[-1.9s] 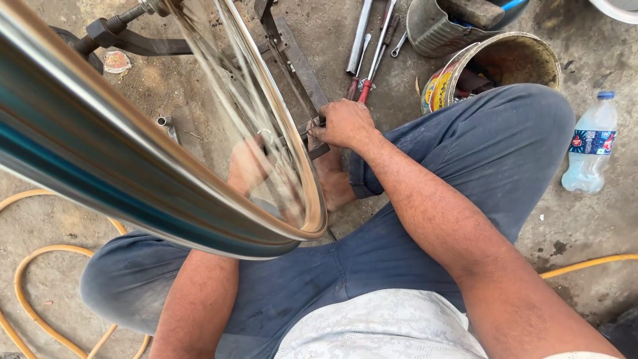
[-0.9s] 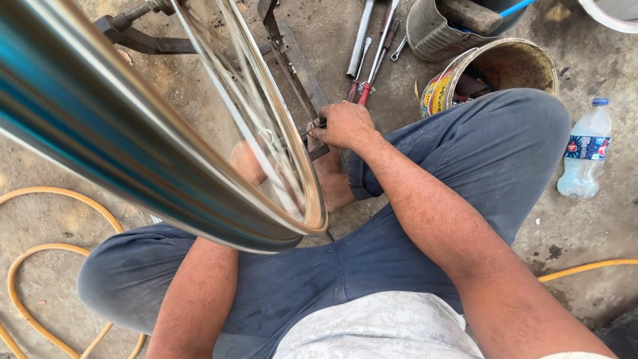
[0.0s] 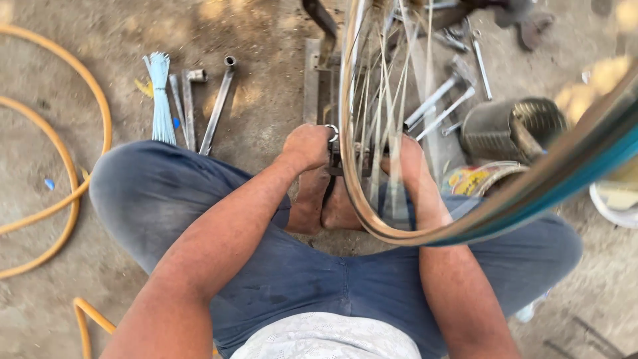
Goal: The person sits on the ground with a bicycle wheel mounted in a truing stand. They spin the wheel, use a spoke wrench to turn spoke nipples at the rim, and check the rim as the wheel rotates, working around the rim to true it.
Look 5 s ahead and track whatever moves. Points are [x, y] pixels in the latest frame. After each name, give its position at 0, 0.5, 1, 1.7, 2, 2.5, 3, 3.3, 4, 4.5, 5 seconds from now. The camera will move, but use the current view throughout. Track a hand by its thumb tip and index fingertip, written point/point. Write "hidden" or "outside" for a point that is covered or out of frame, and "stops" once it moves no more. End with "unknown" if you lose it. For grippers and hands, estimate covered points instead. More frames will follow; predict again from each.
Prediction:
right hand: [383, 159]/[381, 141] [390, 157]/[390, 145] [386, 154]/[387, 135] [383, 151]/[391, 132] [385, 150]/[395, 132] [381, 150]/[392, 135] [380, 151]/[389, 137] [381, 152]/[389, 139] [380, 151]/[393, 138] [380, 153]/[390, 137] [380, 151]/[387, 136]

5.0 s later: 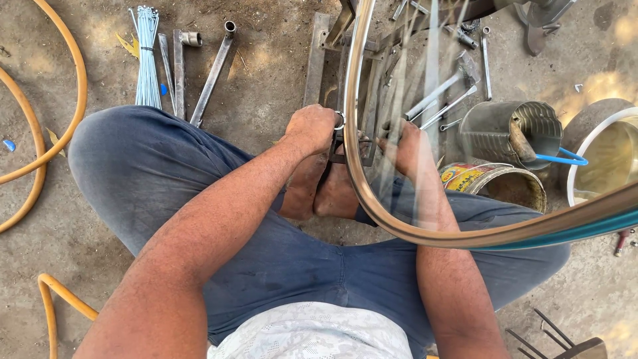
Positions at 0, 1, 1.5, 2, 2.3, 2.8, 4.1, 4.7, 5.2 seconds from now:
bicycle wheel with teal rim: [467, 108] [475, 122] [481, 121] [486, 128] [482, 130] [481, 131] stops
right hand: [378, 140]/[387, 126] [392, 214]/[406, 194] [368, 217]/[378, 194] [371, 209]/[375, 189] [371, 208]/[375, 192] stops

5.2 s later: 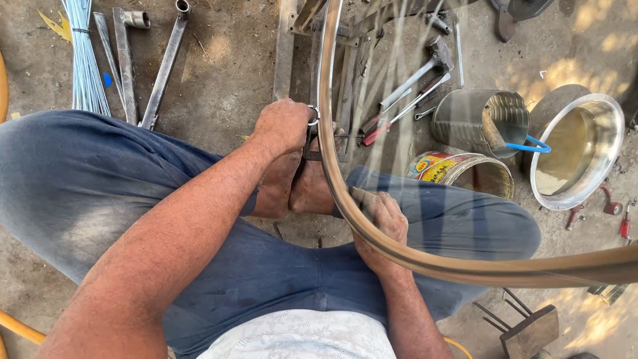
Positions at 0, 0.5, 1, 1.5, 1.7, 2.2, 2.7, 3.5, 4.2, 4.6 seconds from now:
right hand: [348, 209]/[354, 193] [349, 210]/[355, 194] [344, 200]/[345, 176] [359, 223]/[370, 207] [356, 225]/[371, 208] [356, 219]/[367, 208] [358, 219]/[371, 202] [356, 211]/[359, 194] [351, 206]/[354, 191] [349, 209]/[352, 193]

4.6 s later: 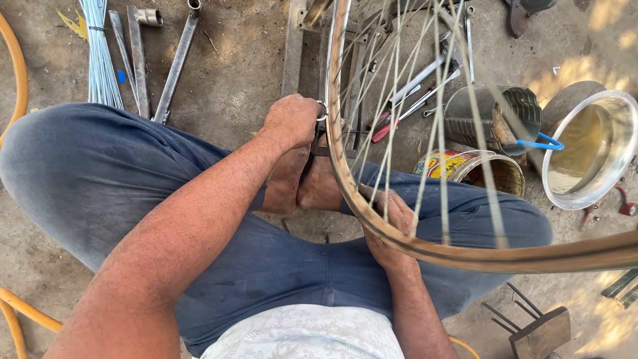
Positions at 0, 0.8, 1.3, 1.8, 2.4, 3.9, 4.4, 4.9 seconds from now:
bicycle wheel with teal rim: [457, 118] [455, 119] [455, 119] [455, 120] [455, 120] [456, 117] [453, 117] [471, 77]
round metal spoke wrench: [321, 110] [320, 110] [321, 110] [321, 110] [321, 110] hidden [341, 78] [360, 68]
left hand: [305, 126]/[316, 120] [305, 127]/[315, 120] [307, 124]/[312, 120] [307, 126]/[315, 121] [306, 125]/[316, 119] [305, 123]/[303, 120] [342, 82]/[335, 74] [359, 64]/[372, 62]
right hand: [357, 205]/[360, 189] [365, 209]/[374, 202] [370, 214]/[382, 204] [354, 203]/[362, 184] [357, 203]/[364, 183] [359, 210]/[375, 199] [355, 204]/[359, 181] [357, 209]/[356, 190]

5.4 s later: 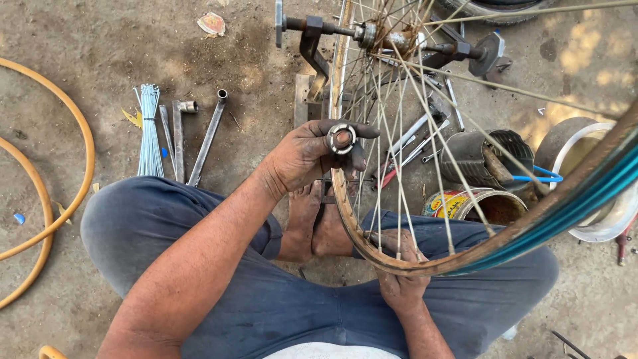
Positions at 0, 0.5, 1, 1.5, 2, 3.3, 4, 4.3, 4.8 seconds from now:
bicycle wheel with teal rim: [454, 110] [475, 95] [475, 72] [473, 79] [468, 100] [469, 110] [469, 113] [465, 115] [460, 116]
round metal spoke wrench: [341, 139] [352, 150] [334, 110] [343, 131] [362, 160] stops
left hand: [345, 132]/[371, 133] [353, 144]/[360, 144] [327, 116]/[333, 112] [320, 120]/[336, 129] [357, 154]/[361, 156] [351, 138]/[357, 160] [350, 133]/[351, 153] [352, 137]/[355, 154] [353, 138]/[358, 156]
right hand: [370, 250]/[378, 233] [369, 254]/[373, 234] [366, 249]/[367, 229] stops

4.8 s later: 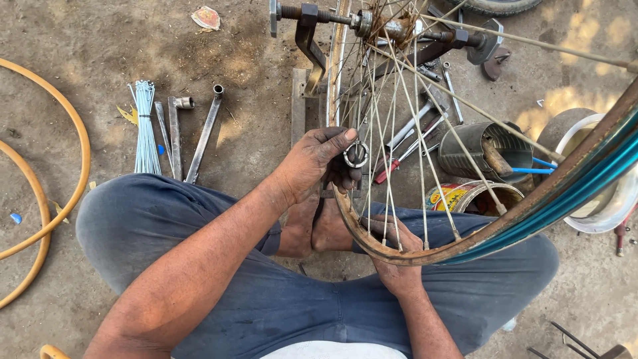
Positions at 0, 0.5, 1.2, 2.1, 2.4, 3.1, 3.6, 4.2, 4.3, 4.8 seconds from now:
bicycle wheel with teal rim: [459, 108] [460, 110] [453, 122] [274, 80] [269, 88] [257, 95] [259, 84] [251, 81] [242, 80] [244, 13]
round metal spoke wrench: [356, 154] [354, 153] [352, 155] [319, 183] [326, 194] [322, 198] [324, 197] [322, 197] [318, 200] [311, 215]
left hand: [351, 131]/[356, 149] [349, 129]/[355, 149] [355, 147]/[351, 154] [319, 183]/[326, 170] [319, 199]/[338, 183] [325, 207]/[328, 195] [328, 209]/[334, 187] [320, 201]/[328, 189] [310, 200]/[319, 191] [299, 205]/[310, 197]
right hand: [361, 238]/[365, 223] [361, 238]/[365, 222] [357, 238]/[363, 221] [335, 236]/[338, 205] [335, 238]/[344, 215] [334, 240]/[344, 225] [332, 238]/[344, 225] [386, 145]/[395, 144] [376, 151]/[385, 150] [399, 141]/[402, 160]

